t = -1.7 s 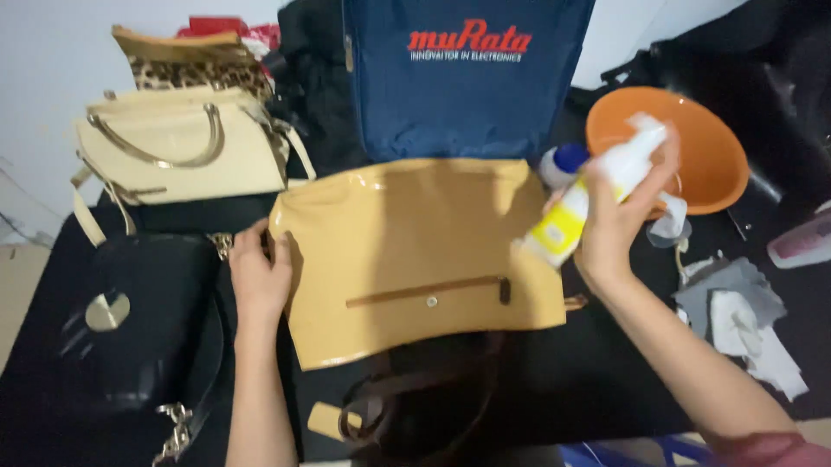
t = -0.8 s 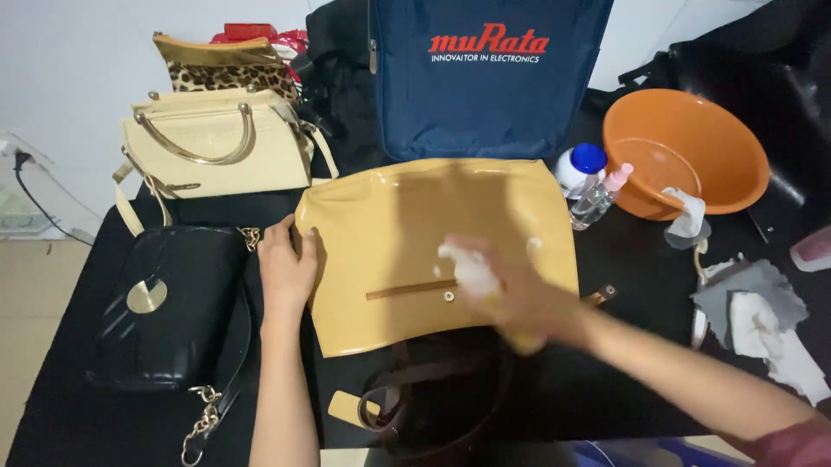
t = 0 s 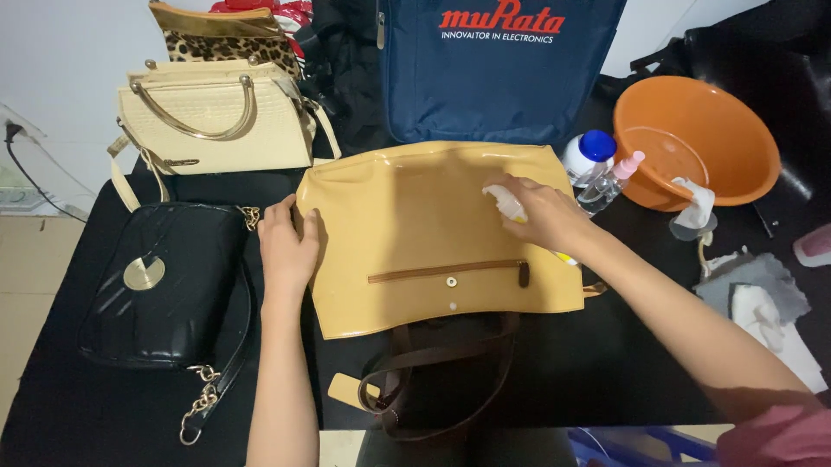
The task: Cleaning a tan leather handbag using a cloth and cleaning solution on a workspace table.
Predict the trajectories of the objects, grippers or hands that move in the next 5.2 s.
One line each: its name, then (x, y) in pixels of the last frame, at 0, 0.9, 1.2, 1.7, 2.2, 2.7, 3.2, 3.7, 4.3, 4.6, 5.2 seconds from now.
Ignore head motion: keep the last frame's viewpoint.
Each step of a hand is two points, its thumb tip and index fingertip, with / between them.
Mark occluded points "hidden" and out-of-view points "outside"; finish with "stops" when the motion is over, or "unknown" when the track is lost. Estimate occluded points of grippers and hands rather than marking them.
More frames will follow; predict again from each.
white pump bottle with yellow label: (530, 223) (656, 229) (672, 233) stops
small white wiping cloth: (756, 313) (756, 313) (756, 313) (750, 298) (472, 273) (574, 204) (546, 212) (476, 210) (513, 191) (476, 193) (500, 202)
left hand: (307, 213)/(294, 197) (312, 210)/(295, 196) (313, 212)/(296, 195) (315, 211)/(294, 193) (315, 211)/(296, 194) (315, 212)/(294, 193) (314, 212)/(293, 194) (320, 215)/(294, 194) (326, 219)/(295, 194) (329, 226)/(292, 196) (330, 228)/(293, 194)
right hand: (506, 223)/(496, 183) (653, 226)/(738, 184) (663, 230)/(731, 199) (732, 313)/(743, 298) (473, 286)/(468, 278) (570, 225)/(563, 220) (531, 243)/(531, 210) (498, 241)/(459, 217) (489, 228)/(496, 189) (465, 228)/(452, 199) (490, 238)/(482, 211)

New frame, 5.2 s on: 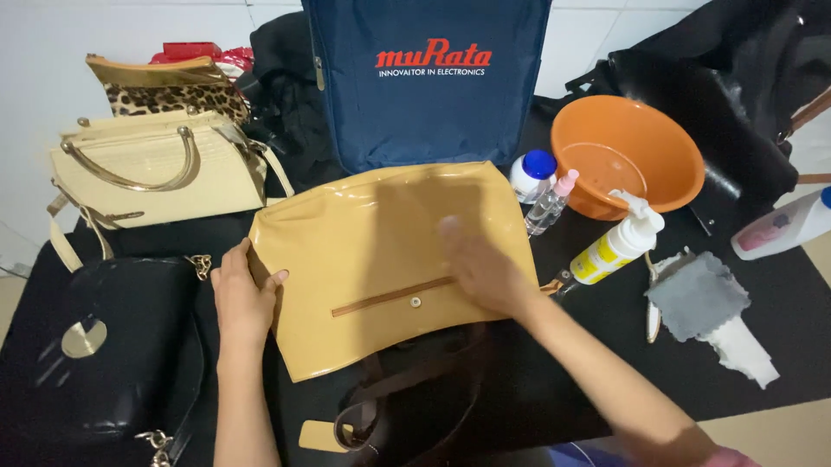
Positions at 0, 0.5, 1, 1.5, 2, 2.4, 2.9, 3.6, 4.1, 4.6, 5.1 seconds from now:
small white wiping cloth: (452, 231) (527, 283) (522, 275) (522, 258) (445, 194) (469, 157) (363, 234) (431, 235) (407, 253) (421, 172) (455, 164)
right hand: (446, 267)/(436, 241) (495, 330)/(508, 286) (504, 313)/(504, 270) (496, 295)/(501, 257) (419, 226)/(423, 202) (445, 186)/(456, 151) (346, 277)/(336, 247) (420, 269)/(418, 248) (399, 297)/(392, 263) (402, 230)/(397, 177) (422, 201)/(435, 160)

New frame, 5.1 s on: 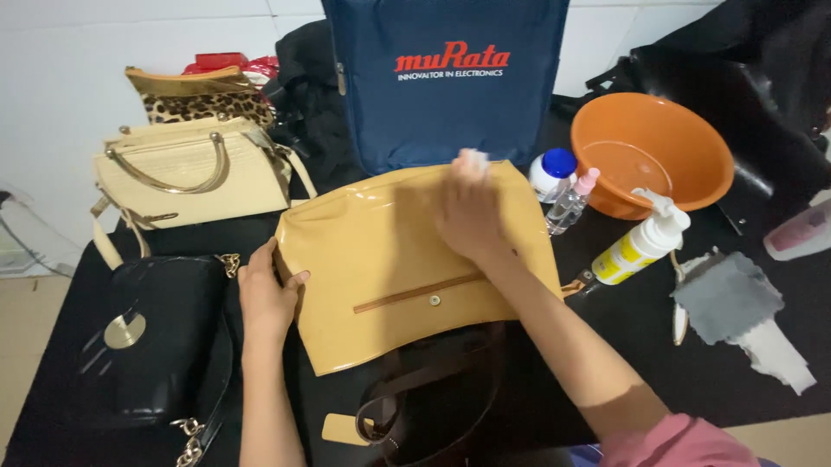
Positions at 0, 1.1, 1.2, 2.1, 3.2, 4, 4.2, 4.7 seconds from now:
small white wiping cloth: (473, 162) (420, 223) (426, 236) (532, 274) (537, 262) (452, 299) (482, 273) (540, 291)
right hand: (440, 199)/(453, 158) (397, 276)/(400, 229) (409, 281)/(402, 244) (514, 312)/(506, 281) (531, 305)/(526, 261) (436, 340)/(432, 308) (468, 310)/(468, 274) (524, 328)/(524, 291)

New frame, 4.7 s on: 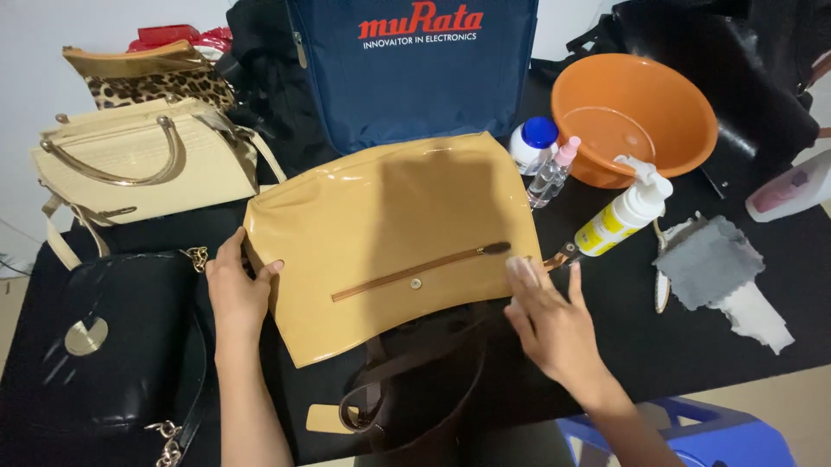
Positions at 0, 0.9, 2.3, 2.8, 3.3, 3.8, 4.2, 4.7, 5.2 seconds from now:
small white wiping cloth: (522, 270) (510, 262) (466, 209) (447, 173) (453, 168) (409, 152) (504, 146) (422, 191) (412, 207)
right hand: (507, 308)/(506, 270) (505, 297)/(499, 271) (456, 236)/(451, 208) (423, 223)/(435, 175) (429, 218)/(439, 173) (410, 206)/(397, 175) (448, 168)/(491, 138) (394, 237)/(408, 184) (408, 247)/(394, 206)

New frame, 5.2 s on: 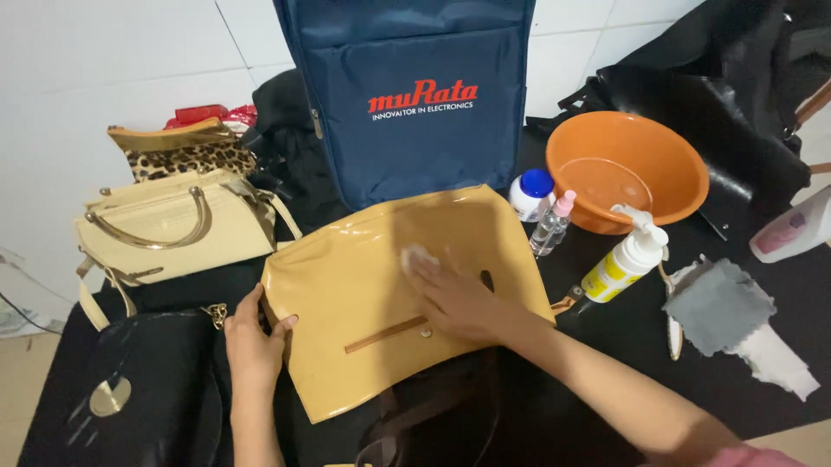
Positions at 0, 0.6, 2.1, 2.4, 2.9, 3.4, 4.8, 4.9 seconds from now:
small white wiping cloth: (418, 261) (450, 268) (439, 201) (487, 184) (421, 255) (397, 218) (432, 246) (419, 266)
right hand: (415, 300)/(401, 260) (427, 314)/(435, 264) (429, 244)/(426, 201) (458, 217)/(481, 179) (411, 300)/(402, 256) (385, 261)/(382, 222) (430, 286)/(420, 262) (409, 309)/(394, 274)

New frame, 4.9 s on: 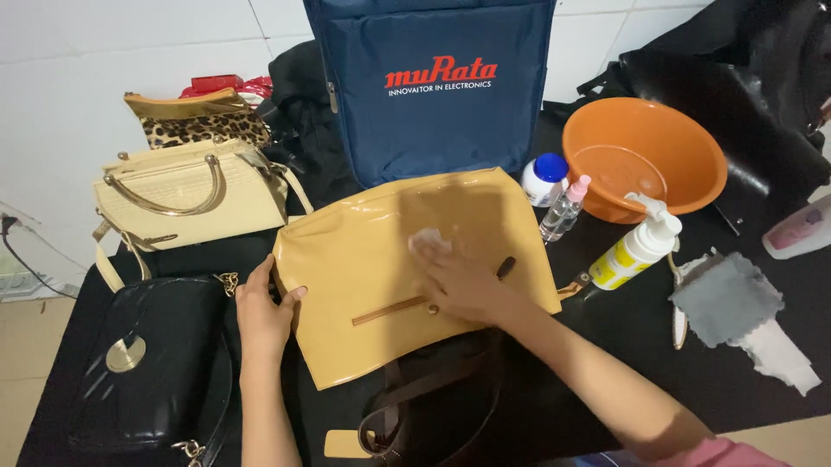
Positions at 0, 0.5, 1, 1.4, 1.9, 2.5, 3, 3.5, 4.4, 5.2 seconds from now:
small white wiping cloth: (430, 243) (480, 214) (525, 236) (537, 262) (548, 270) (477, 301) (478, 305) (527, 251) (536, 302) (454, 184)
right hand: (419, 285)/(405, 250) (456, 254)/(461, 216) (505, 273)/(511, 236) (512, 295)/(525, 259) (523, 307)/(535, 270) (467, 352)/(458, 307) (474, 350)/(460, 318) (503, 289)/(512, 252) (508, 338)/(521, 301) (425, 238)/(430, 198)

